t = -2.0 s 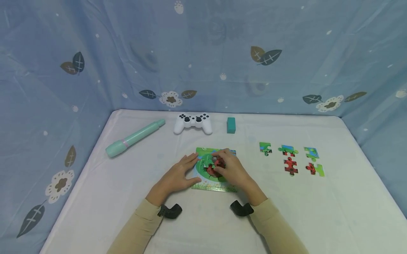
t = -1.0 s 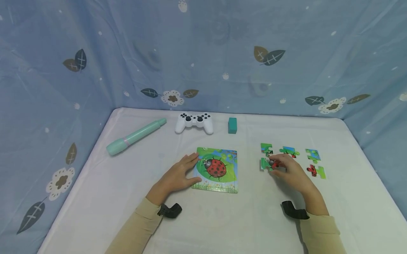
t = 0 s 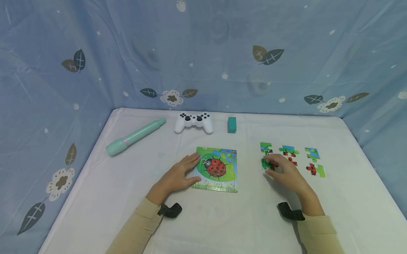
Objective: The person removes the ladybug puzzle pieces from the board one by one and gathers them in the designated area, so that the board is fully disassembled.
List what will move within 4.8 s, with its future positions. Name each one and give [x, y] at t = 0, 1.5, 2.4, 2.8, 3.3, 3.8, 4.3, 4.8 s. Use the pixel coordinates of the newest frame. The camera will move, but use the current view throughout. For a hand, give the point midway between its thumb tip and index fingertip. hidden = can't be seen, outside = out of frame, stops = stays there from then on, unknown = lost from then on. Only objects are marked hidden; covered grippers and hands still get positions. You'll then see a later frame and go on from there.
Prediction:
light green corner puzzle piece: [229, 183] [229, 183] [238, 173] [262, 168] [304, 176] [318, 183] stops
left hand: [201, 169] [219, 186] stops
right hand: [266, 166] [233, 184] [243, 174] [268, 171] [310, 178] [326, 185] stops

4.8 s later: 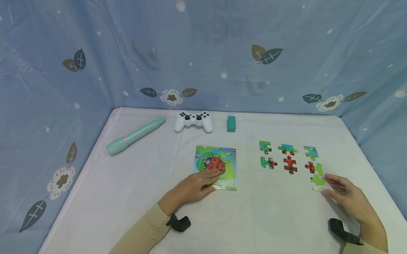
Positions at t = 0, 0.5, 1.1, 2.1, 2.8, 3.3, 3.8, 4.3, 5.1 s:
green and white edge puzzle piece: hidden hidden hidden [214, 181] [214, 181] [214, 180] [222, 173] [246, 169] [292, 181]
left hand: [218, 185] [218, 185] [218, 185] [207, 180] stops
right hand: [326, 183] [303, 173] [246, 174] [219, 181] [219, 180] [219, 180] [227, 174] [252, 171] [298, 181]

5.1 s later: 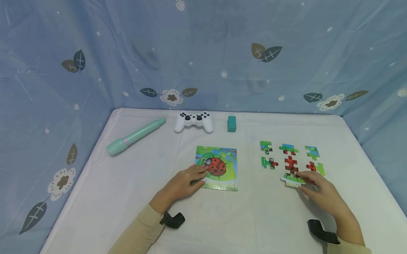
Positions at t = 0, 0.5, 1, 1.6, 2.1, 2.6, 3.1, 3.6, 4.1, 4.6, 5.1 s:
green and white corner puzzle piece: hidden hidden hidden hidden [202, 180] [202, 180] [202, 180] [202, 180] [202, 180] [210, 171] [236, 170]
right hand: [299, 181] [300, 183] [300, 180] [272, 175] [234, 174] [209, 175] [205, 176] [204, 176] [205, 175] [214, 170] [241, 170]

